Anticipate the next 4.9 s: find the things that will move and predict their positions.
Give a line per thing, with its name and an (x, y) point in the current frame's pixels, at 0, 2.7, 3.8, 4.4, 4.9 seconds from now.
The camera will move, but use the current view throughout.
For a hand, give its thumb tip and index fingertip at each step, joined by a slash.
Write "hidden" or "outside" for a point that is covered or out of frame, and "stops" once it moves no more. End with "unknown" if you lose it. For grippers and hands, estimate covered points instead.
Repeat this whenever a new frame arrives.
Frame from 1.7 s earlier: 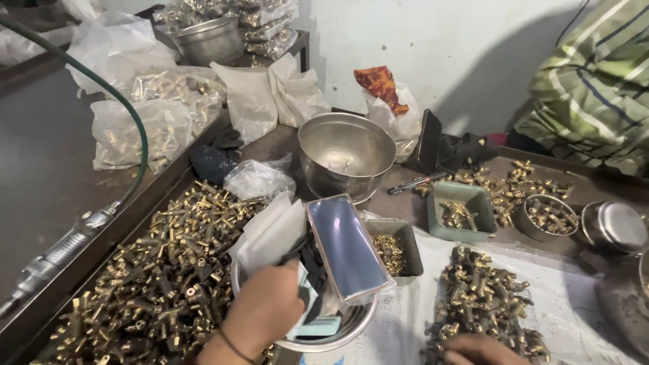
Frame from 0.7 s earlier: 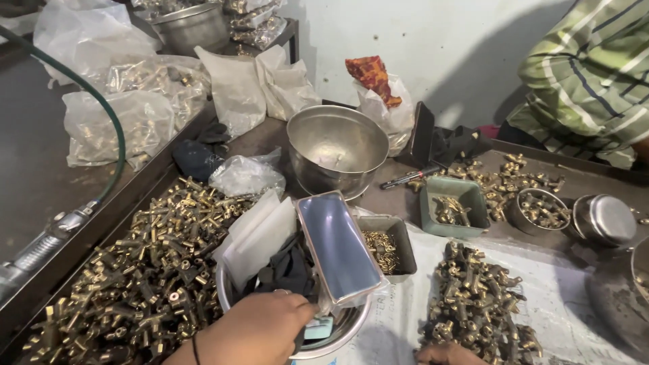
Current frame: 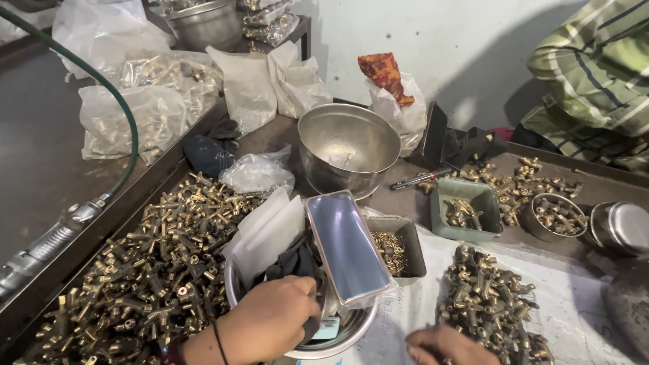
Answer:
steel bowl with red outside, holding papers and a phone: (300, 292) (259, 122) stops
left hand: (295, 324)/(310, 315) (235, 126)/(238, 134) outside outside outside

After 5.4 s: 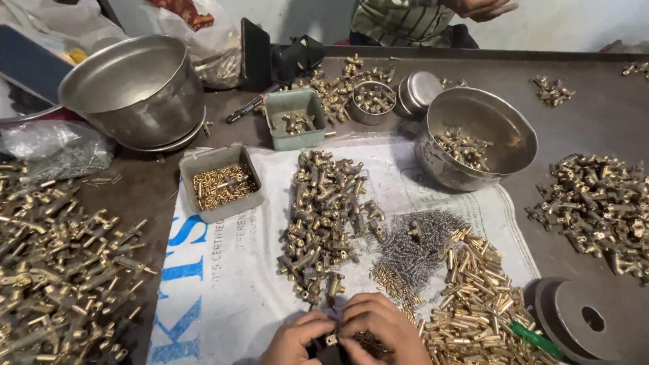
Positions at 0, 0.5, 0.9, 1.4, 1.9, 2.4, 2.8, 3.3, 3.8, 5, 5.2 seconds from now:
brass valve body: (332, 338) (326, 324) (325, 330) (332, 340) (318, 340) (295, 337) (308, 344) (310, 351) hidden hidden hidden
brass valve body: hidden hidden hidden hidden hidden hidden hidden hidden (352, 288) (315, 333) (314, 339)
left hand: (327, 354)/(331, 325) (338, 341)/(343, 322) (337, 348)/(343, 343) (336, 355)/(339, 341) (320, 324)/(333, 339) (293, 302)/(310, 328) (303, 315)/(318, 326) (310, 318)/(318, 338) (319, 336)/(330, 331) (317, 352)/(329, 332) (311, 353)/(323, 328)
right hand: (351, 333)/(355, 328) (470, 241)/(476, 230) (356, 323)/(351, 311) (349, 330)/(348, 321) (358, 322)/(351, 306) (340, 322)/(333, 309) (325, 336)/(324, 323) (327, 343)/(328, 332) (358, 286)/(360, 275) (345, 330)/(342, 321) (340, 329)/(336, 316)

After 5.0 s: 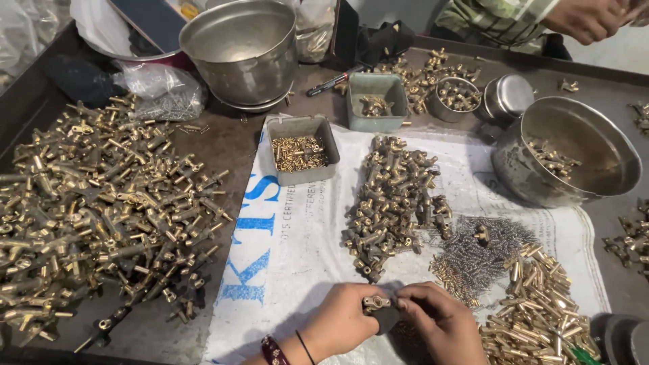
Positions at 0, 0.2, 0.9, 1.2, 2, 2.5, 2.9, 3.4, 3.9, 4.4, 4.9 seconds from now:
brass valve body: (375, 302) (375, 307) (378, 301) (377, 299) (384, 307) (364, 311) (363, 307) (367, 316) hidden hidden hidden
brass valve body: hidden hidden hidden hidden hidden hidden hidden hidden (419, 241) (370, 293) (374, 301)
left hand: (376, 319)/(387, 305) (372, 318)/(385, 299) (400, 324)/(390, 306) (384, 317)/(391, 309) (393, 328)/(389, 316) (380, 283)/(378, 314) (365, 276)/(377, 307) (369, 290)/(377, 305) (382, 288)/(384, 311) (386, 309)/(389, 297) (378, 315)/(388, 297)
right hand: (401, 308)/(399, 300) (402, 304)/(400, 292) (533, 266)/(535, 256) (519, 273)/(524, 267) (405, 305)/(399, 298) (453, 288)/(449, 276) (420, 306)/(418, 293) (389, 312)/(392, 300) (413, 254)/(422, 233) (420, 272)/(418, 258) (405, 298)/(404, 286)

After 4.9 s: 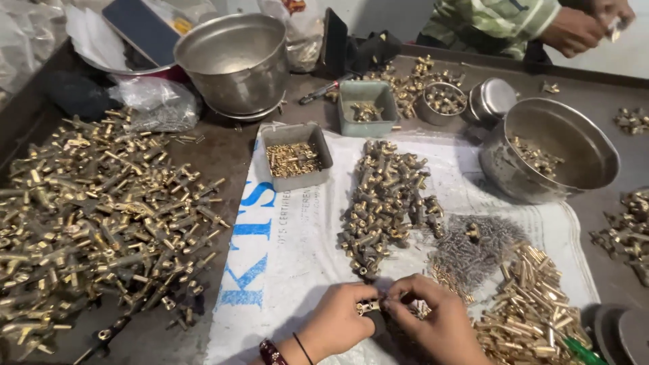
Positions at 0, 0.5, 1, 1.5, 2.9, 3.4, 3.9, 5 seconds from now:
brass valve body: (368, 305) (369, 295) (369, 315) (374, 317) (356, 310) (359, 312) hidden hidden
brass valve body: hidden hidden hidden hidden hidden hidden (386, 275) (366, 305)
left hand: (373, 319)/(382, 300) (383, 308)/(392, 304) (387, 328)/(388, 326) (387, 332)/(384, 326) (359, 287)/(371, 301) (359, 286)/(370, 302) (371, 291)/(383, 305) (370, 317)/(374, 302)
right hand: (399, 301)/(397, 289) (500, 276)/(504, 266) (472, 282)/(472, 268) (401, 310)/(398, 304) (376, 309)/(375, 299) (375, 311)/(374, 302) (387, 278)/(392, 268) (385, 310)/(388, 298)

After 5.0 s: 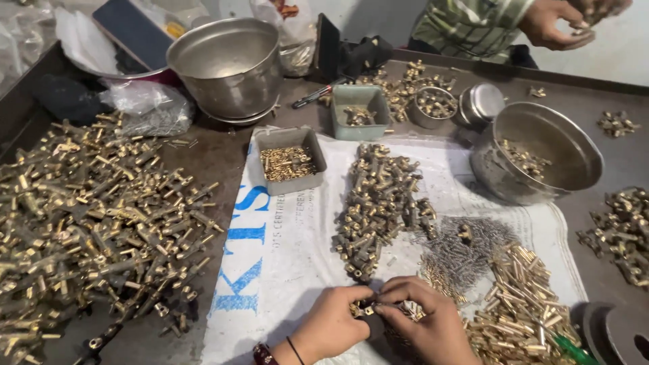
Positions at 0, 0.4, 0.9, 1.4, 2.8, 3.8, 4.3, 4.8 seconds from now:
brass valve body: (365, 308) (370, 299) (377, 315) (369, 343) (356, 311) hidden hidden hidden
left hand: (369, 320)/(373, 305) (381, 313)/(389, 307) (390, 330)/(387, 325) (381, 332)/(386, 339) (354, 286)/(364, 290) (187, 239)/(171, 220) (380, 308)/(389, 283) (370, 312)/(379, 293)
right hand: (384, 312)/(386, 301) (498, 263)/(508, 256) (405, 306)/(397, 299) (393, 324)/(390, 309) (372, 310)/(376, 299) (427, 285)/(431, 276) (458, 245)/(462, 240) (394, 271)/(390, 259)

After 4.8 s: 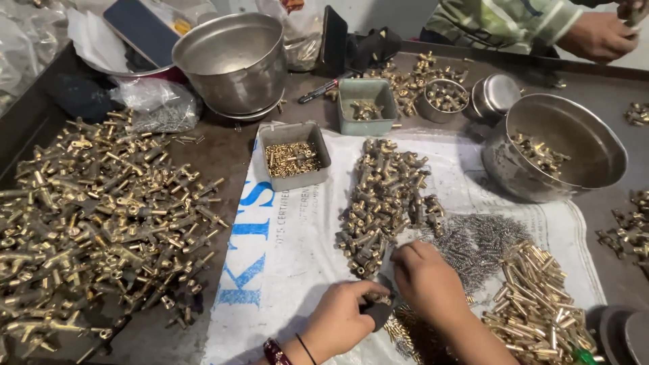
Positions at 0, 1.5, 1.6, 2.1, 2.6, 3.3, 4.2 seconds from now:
brass valve body: (376, 299) (382, 315) (381, 316) (381, 331) (373, 321) (365, 311) hidden
left hand: (375, 314)/(385, 295) (397, 333)/(384, 323) (397, 336)/(384, 323) (398, 339)/(393, 336) (383, 302)/(389, 324) (364, 289)/(377, 307) (380, 320)/(390, 329)
right hand: (402, 273)/(397, 260) (404, 306)/(401, 299) (402, 306)/(400, 302) (397, 317)/(397, 307) (428, 283)/(423, 272) (393, 308)/(391, 297) (375, 283)/(380, 260)

